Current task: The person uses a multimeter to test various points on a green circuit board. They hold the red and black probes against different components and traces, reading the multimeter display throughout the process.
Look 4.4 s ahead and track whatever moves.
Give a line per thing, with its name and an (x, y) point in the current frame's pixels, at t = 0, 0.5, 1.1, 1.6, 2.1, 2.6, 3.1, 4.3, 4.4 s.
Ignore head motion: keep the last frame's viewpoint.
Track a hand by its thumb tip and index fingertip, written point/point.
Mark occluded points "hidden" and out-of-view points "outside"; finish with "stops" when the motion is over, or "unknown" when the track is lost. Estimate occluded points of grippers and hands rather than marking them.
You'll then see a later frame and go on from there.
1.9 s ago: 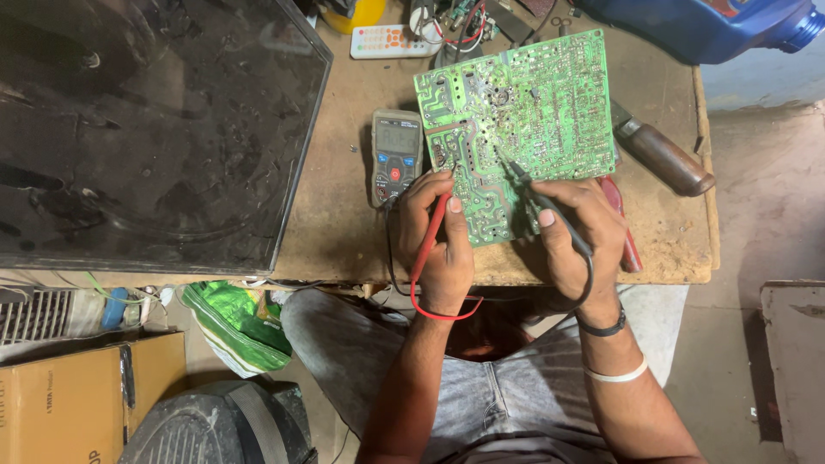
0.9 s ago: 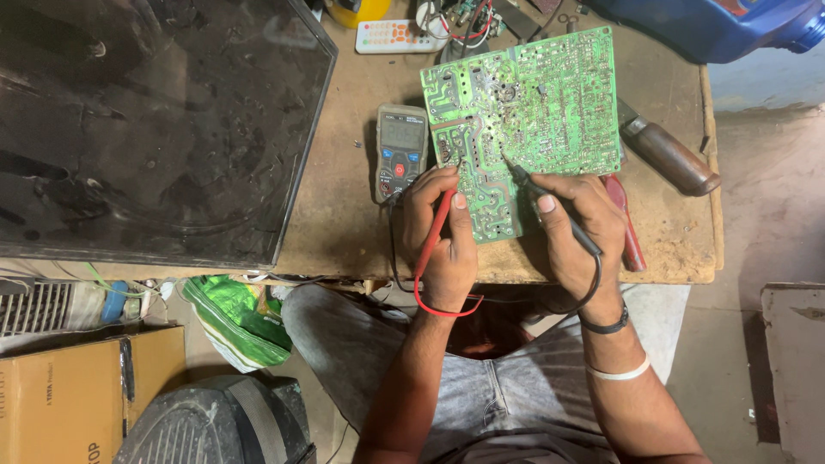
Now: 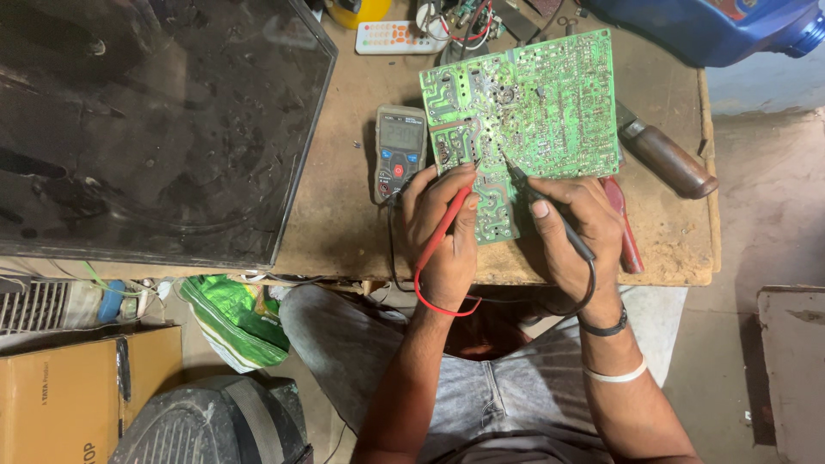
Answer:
black multimeter probe: (547, 208) (546, 209) (545, 207) (541, 208) (541, 207) (556, 213) (557, 214) (563, 220) (562, 222)
right hand: (537, 201)/(537, 182) (534, 204)/(535, 184) (534, 204)/(536, 183) (530, 208)/(532, 185) (527, 208)/(531, 184) (542, 205)/(541, 187) (544, 204)/(541, 189) (550, 208)/(548, 193) (548, 209)/(545, 197)

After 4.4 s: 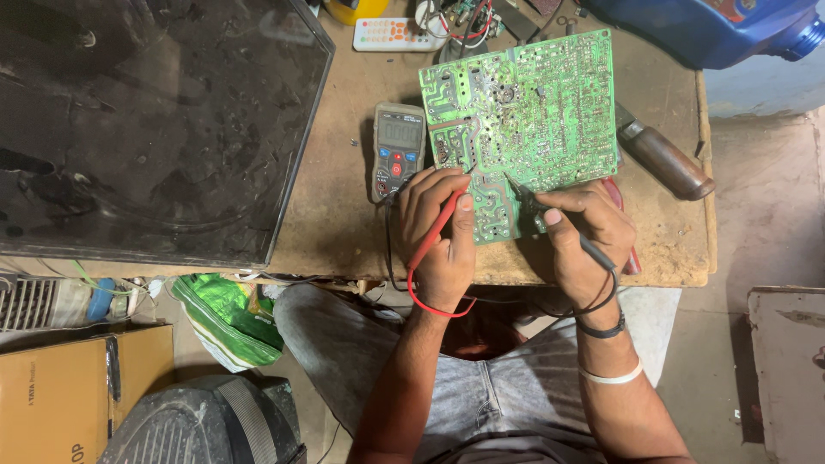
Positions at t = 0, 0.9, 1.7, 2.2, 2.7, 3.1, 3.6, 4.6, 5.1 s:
black multimeter probe: (562, 224) (550, 221) (544, 218) (544, 218) (555, 221) (552, 223) stops
left hand: (468, 193)/(464, 180) (473, 197)/(471, 186) (475, 196)/(473, 185) (474, 196)/(474, 186) (475, 195)/(471, 185) (478, 196)/(473, 182) (479, 196)/(475, 182) (478, 194)/(475, 182) (486, 196)/(479, 176)
right hand: (548, 210)/(545, 199) (535, 212)/(534, 199) (531, 212)/(528, 195) (530, 210)/(528, 195) (538, 210)/(539, 196) (536, 214)/(535, 201) stops

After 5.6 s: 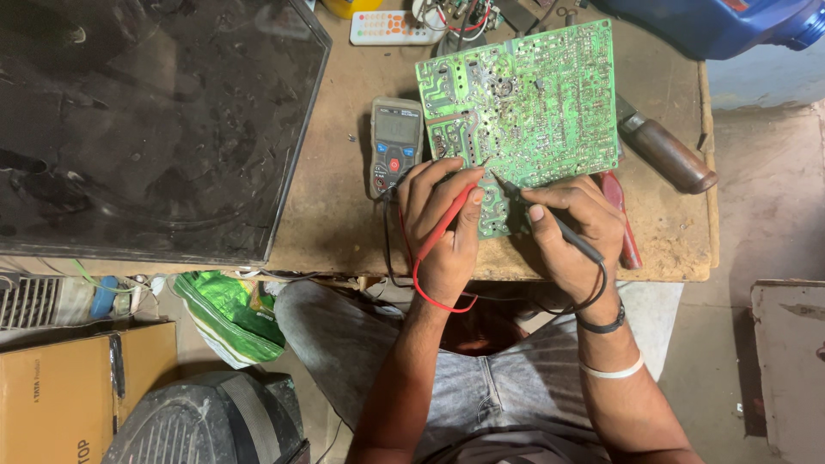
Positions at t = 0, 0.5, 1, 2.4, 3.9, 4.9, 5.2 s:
black multimeter probe: (548, 215) (547, 215) (547, 216) (571, 196) (575, 215) (576, 222) (566, 220)
right hand: (532, 208)/(531, 195) (532, 209)/(530, 195) (530, 210)/(530, 195) (558, 192)/(564, 167) (559, 207)/(556, 184) (561, 217)/(562, 188) (552, 215)/(558, 184)

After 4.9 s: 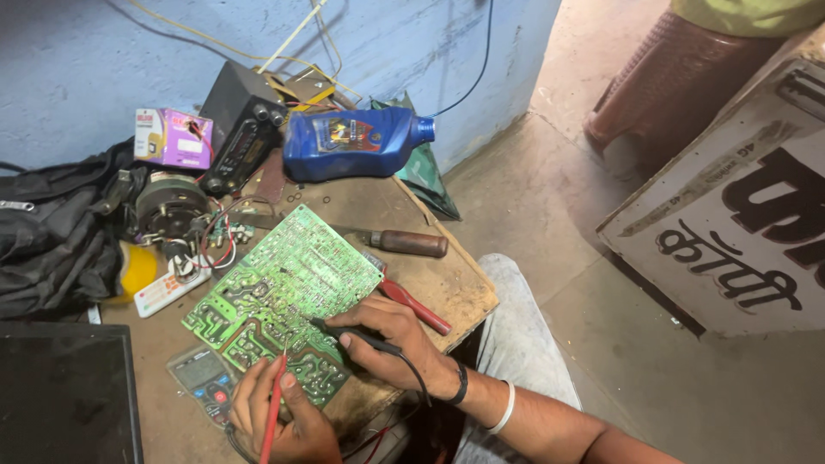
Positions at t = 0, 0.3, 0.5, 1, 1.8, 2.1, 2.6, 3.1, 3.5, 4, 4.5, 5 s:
red multimeter probe: (275, 400) (275, 402) (274, 403) (271, 406) (273, 406) (276, 397) (265, 382) (276, 392) (288, 403) (281, 406) stops
black multimeter probe: (358, 336) (355, 338) (353, 338) (344, 342) (347, 344) (353, 338) (353, 338) (352, 334) (360, 336) (370, 324) (383, 317) (390, 342)
left hand: (288, 369)/(278, 361) (289, 369)/(278, 359) (288, 371)/(276, 362) (282, 370)/(275, 360) (285, 375)/(276, 366) (286, 372)/(277, 361) (273, 382)/(261, 367) unknown
right hand: (345, 342)/(331, 325) (342, 344)/(329, 323) (340, 345)/(327, 323) (330, 351)/(316, 327) (331, 355)/(317, 333) (337, 349)/(324, 327) (338, 350)/(326, 327) (334, 347)/(322, 323) (343, 347)/(331, 322) (353, 326)/(344, 304) (358, 314)/(352, 293) (366, 349)/(351, 342)

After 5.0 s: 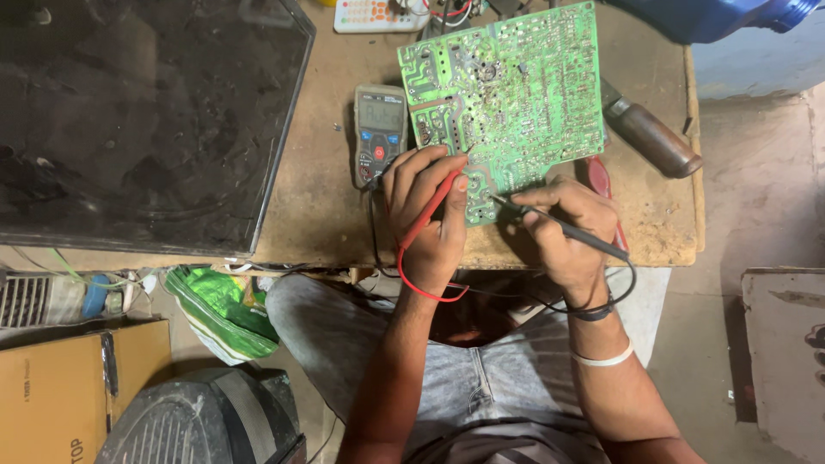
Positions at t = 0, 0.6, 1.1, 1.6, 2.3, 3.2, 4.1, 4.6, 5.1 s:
black multimeter probe: (565, 228) (562, 231) (559, 234) (559, 235) (565, 235) (549, 237) (542, 240) stops
right hand: (534, 214)/(524, 197) (534, 217)/(524, 202) (530, 219)/(521, 210) (530, 219)/(523, 209) (534, 219)/(526, 211) (514, 223)/(508, 216) stops

